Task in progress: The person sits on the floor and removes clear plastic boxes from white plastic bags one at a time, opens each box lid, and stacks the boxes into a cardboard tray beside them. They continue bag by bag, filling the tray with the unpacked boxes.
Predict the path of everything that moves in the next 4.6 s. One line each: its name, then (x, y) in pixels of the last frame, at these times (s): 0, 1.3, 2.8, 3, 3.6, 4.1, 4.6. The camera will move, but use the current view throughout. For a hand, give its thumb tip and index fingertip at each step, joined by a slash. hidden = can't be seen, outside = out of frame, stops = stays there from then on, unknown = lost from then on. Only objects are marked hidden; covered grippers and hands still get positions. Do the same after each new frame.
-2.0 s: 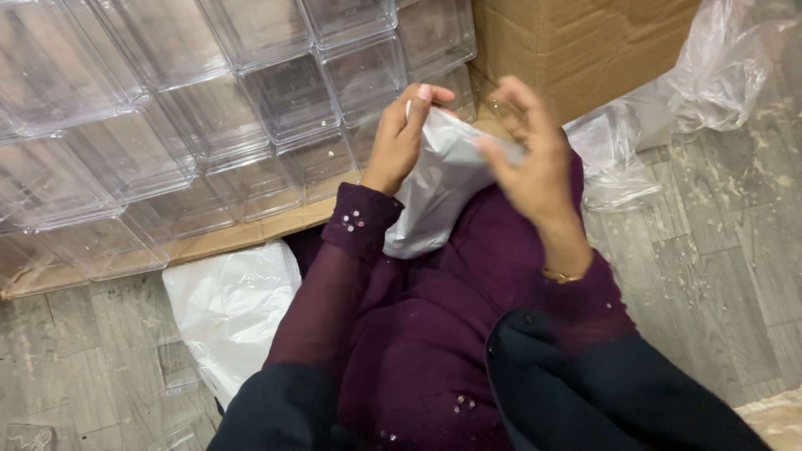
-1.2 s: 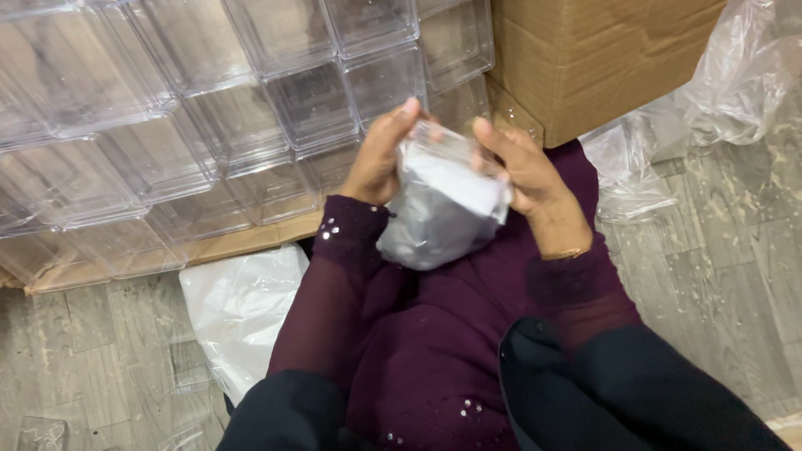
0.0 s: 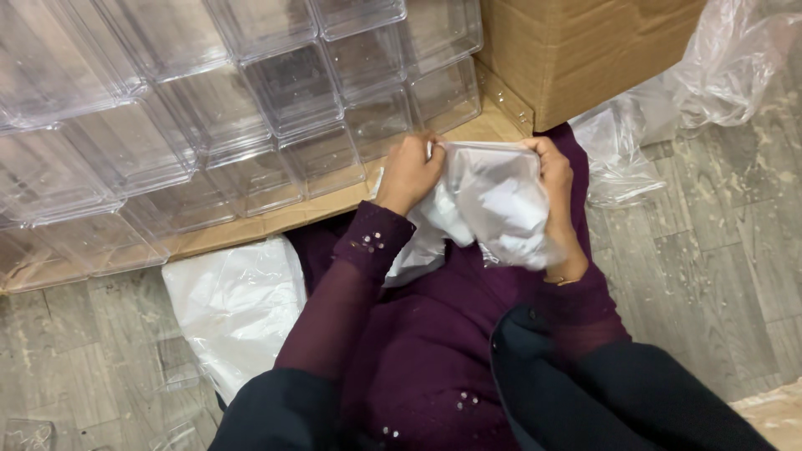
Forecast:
bunch of white plastic bags: (426, 232) (371, 182) (349, 121) (353, 148) (409, 185) (358, 194) (422, 187)
thin translucent plastic bag: (501, 203) (629, 137) (629, 137) (629, 137) (629, 137) (629, 137) hidden
clear plastic box: (499, 188) (632, 129) (632, 129) (632, 129) (632, 129) (632, 129) hidden
thin translucent plastic bag: hidden hidden (394, 70) (378, 64) (458, 162) (481, 191) (660, 130)
clear plastic box: hidden hidden hidden (364, 1) (455, 140) (484, 174) (660, 140)
left hand: (453, 135)/(455, 130) (330, 67)/(348, 75) (320, 7)/(311, 8) outside (404, 105)/(413, 107) (441, 132)/(435, 134) (440, 102)/(448, 111)
right hand: (517, 161)/(523, 150) (533, 97)/(545, 71) outside outside (496, 103)/(487, 96) (525, 142)/(496, 140) (707, 162)/(683, 136)

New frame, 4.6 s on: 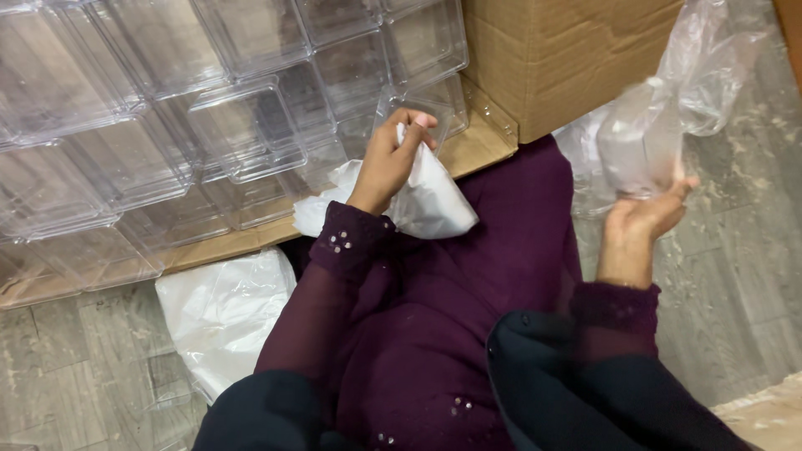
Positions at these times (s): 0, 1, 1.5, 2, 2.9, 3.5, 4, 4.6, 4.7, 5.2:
bunch of white plastic bags: (414, 198) (425, 181) (394, 173) (366, 194) (379, 199) (433, 194) (430, 190) (393, 212) (352, 218) (277, 253)
thin translucent plastic bag: (642, 140) (622, 133) (622, 133) (622, 133) (622, 133) (622, 133) hidden hidden hidden hidden
clear plastic box: (642, 150) (620, 136) (620, 136) (620, 136) (620, 136) (620, 136) hidden hidden hidden hidden
clear plastic box: (248, 130) (248, 130) (248, 130) (248, 130) (248, 130) (248, 130) (248, 130) (248, 130) (248, 130) (283, 133)
clear plastic box: (420, 113) hidden hidden (402, 149) (498, 192) (692, 109) hidden hidden hidden hidden
thin translucent plastic bag: hidden hidden (440, 163) (401, 173) (497, 203) (692, 98) stops
thin translucent plastic bag: hidden hidden hidden hidden hidden hidden hidden (404, 186) (388, 182) (295, 172)
left hand: (430, 116)/(438, 124) (426, 127)/(425, 136) (406, 109)/(382, 112) (365, 134)/(362, 115) (452, 146)/(448, 139) (434, 119)/(443, 125) (441, 136)/(444, 135) (342, 125)/(350, 146) (321, 132)/(321, 150) (245, 119)/(240, 112)
right hand: (687, 171)/(663, 146) (468, 135)/(458, 127) (503, 103)/(498, 100) (437, 130)/(413, 99) (520, 156)/(500, 154) (750, 140)/(734, 113) (462, 163)/(463, 150) (464, 139)/(456, 168) (452, 131)/(443, 146) (337, 89)/(314, 65)

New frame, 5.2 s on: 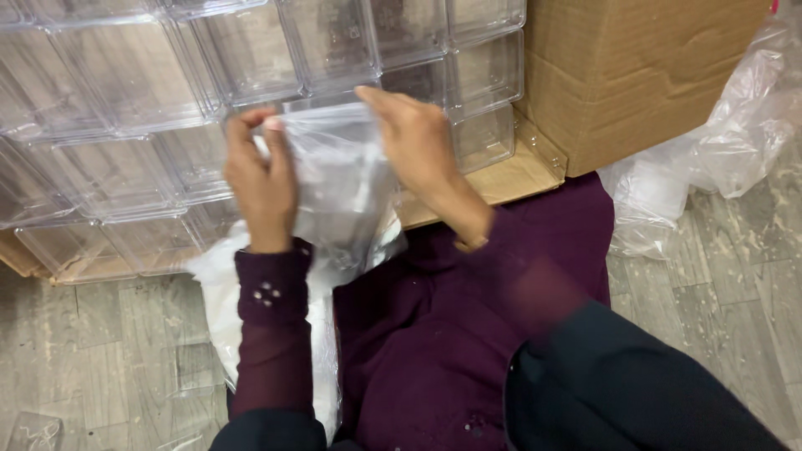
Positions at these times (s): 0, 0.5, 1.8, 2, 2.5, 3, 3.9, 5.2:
bunch of white plastic bags: (307, 257) (418, 255) (439, 222) (436, 222) (431, 225) (440, 204) (433, 235) (424, 232)
clear plastic box: (332, 144) (497, 221) (673, 182) stops
thin translucent plastic bag: (341, 182) (495, 230) (672, 186) stops
thin translucent plastic bag: hidden hidden hidden hidden (458, 211) (478, 124) (497, 239) (753, 113)
clear plastic box: hidden hidden hidden hidden hidden (478, 93) (514, 210) (751, 122)
left hand: (293, 127)/(290, 120) (450, 173)/(444, 176) (445, 170)/(453, 162) (443, 171)/(438, 169) (432, 131)/(429, 148) (432, 93)/(428, 87) (472, 188)/(478, 179) (410, 130)/(431, 135)
right hand: (384, 106)/(365, 82) (517, 198)/(522, 185) (464, 186)/(469, 176) (467, 181)/(466, 177) (523, 143)/(508, 171) (522, 55)/(520, 43) (558, 197)/(555, 185) (698, 138)/(725, 111)

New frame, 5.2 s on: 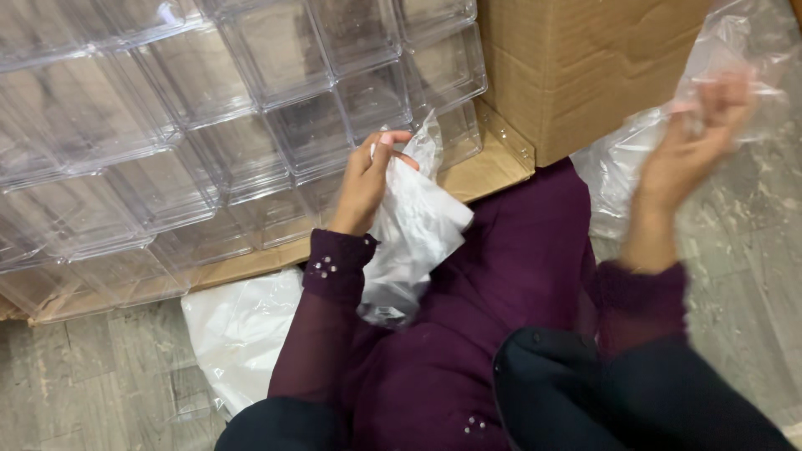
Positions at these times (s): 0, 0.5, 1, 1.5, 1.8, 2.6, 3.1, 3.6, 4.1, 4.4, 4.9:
bunch of white plastic bags: (411, 232) (399, 234) (421, 226) (426, 218) (427, 195) (447, 235) (446, 249) (422, 226) (386, 222) (400, 216) (414, 228)
thin translucent plastic bag: (727, 81) (737, 95) (737, 95) (737, 95) (737, 95) (737, 95) (737, 95) (737, 95) hidden hidden hidden
clear plastic box: (727, 90) (738, 104) (738, 104) (738, 104) (738, 104) (738, 104) (738, 104) (738, 104) hidden hidden hidden
thin translucent plastic bag: hidden hidden hidden (452, 204) (481, 155) (525, 241) (530, 212) (465, 234) (717, 70) (660, 159) (660, 159)
left hand: (386, 132)/(408, 134) (401, 136)/(402, 143) (416, 152)/(416, 151) (407, 126)/(407, 145) (411, 105)/(404, 108) (457, 148)/(462, 129) (467, 155)/(465, 163) (467, 119)/(455, 123) (391, 138)/(389, 135) (386, 137)/(402, 143) (406, 156)/(403, 162)
right hand: (677, 111)/(702, 81) (422, 213)/(429, 169) (443, 178)/(442, 172) (492, 138)/(464, 157) (498, 72)/(492, 72) (555, 163)/(554, 159) (524, 193)/(527, 178) (510, 193)/(480, 194) (746, 119)/(737, 101) (524, 151)/(529, 122) (445, 165)/(443, 159)

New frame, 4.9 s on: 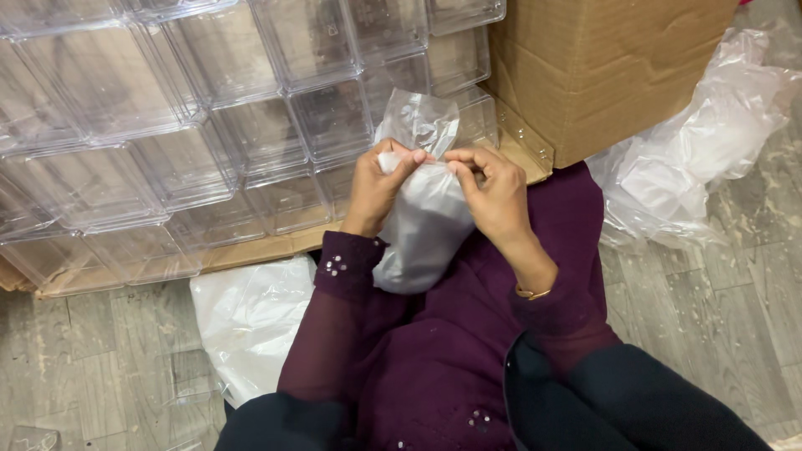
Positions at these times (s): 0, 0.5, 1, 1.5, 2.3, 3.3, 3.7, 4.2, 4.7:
bunch of white plastic bags: (420, 225) (419, 217) (367, 250) (208, 189) (345, 254) (346, 213) (345, 219) (348, 225) (364, 231)
thin translucent plastic bag: hidden (429, 236) (387, 230) (208, 155) (401, 245) (394, 178) (424, 209) (399, 174) (538, 189)
clear plastic box: hidden hidden hidden hidden hidden hidden hidden (397, 146) (546, 171)
left hand: (416, 153)/(412, 159) (413, 164)/(418, 159) (321, 155)/(324, 171) (103, 109)/(94, 96) (343, 175)/(340, 170) (333, 121)/(337, 116) (340, 136)/(347, 133) (339, 122)/(340, 134) (360, 132)/(350, 139)
right hand: (455, 164)/(453, 158) (444, 166)/(438, 158) (458, 140)/(448, 162) (211, 68)/(155, 12) (440, 177)/(408, 155) (430, 105)/(419, 84) (436, 110)/(425, 112) (424, 116)/(413, 118) (608, 154)/(582, 152)

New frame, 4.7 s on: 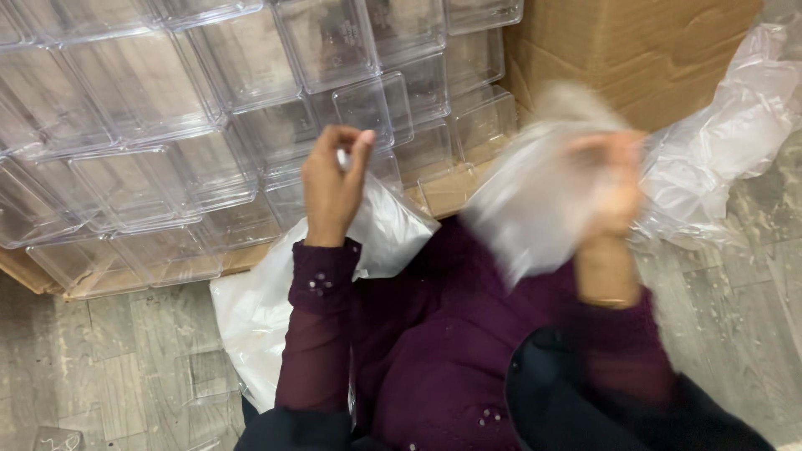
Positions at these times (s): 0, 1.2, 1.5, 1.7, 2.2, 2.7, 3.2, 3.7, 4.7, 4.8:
bunch of white plastic bags: (376, 232) (334, 249) (336, 249) (336, 254) (334, 257) (342, 251) (331, 253) (339, 239) (349, 245) (354, 244)
thin translucent plastic bag: (549, 188) (747, 61) (763, 91) (763, 91) hidden hidden hidden hidden hidden hidden
clear plastic box: (558, 169) (741, 55) (763, 88) hidden hidden hidden hidden hidden hidden hidden
clear plastic box: (370, 113) (370, 113) (370, 113) (370, 113) (370, 113) (370, 113) (370, 113) (351, 121) (356, 121) (386, 120)
left hand: (371, 134)/(361, 140) (317, 170)/(314, 171) (314, 172)/(312, 174) (314, 174)/(312, 175) (315, 176)/(312, 176) (319, 171)/(316, 173) (303, 174)/(298, 161) (311, 148)/(304, 127) (325, 146)/(323, 129) (331, 153)/(330, 141)
right hand: (621, 151)/(594, 150) (764, 35)/(729, 47) (607, 203)/(687, 198) (602, 182)/(628, 187) (640, 122)/(626, 112) (626, 95)/(624, 83) (483, 187)/(479, 172) (383, 128)/(390, 107) (372, 138)/(400, 95) (397, 135)/(420, 90)

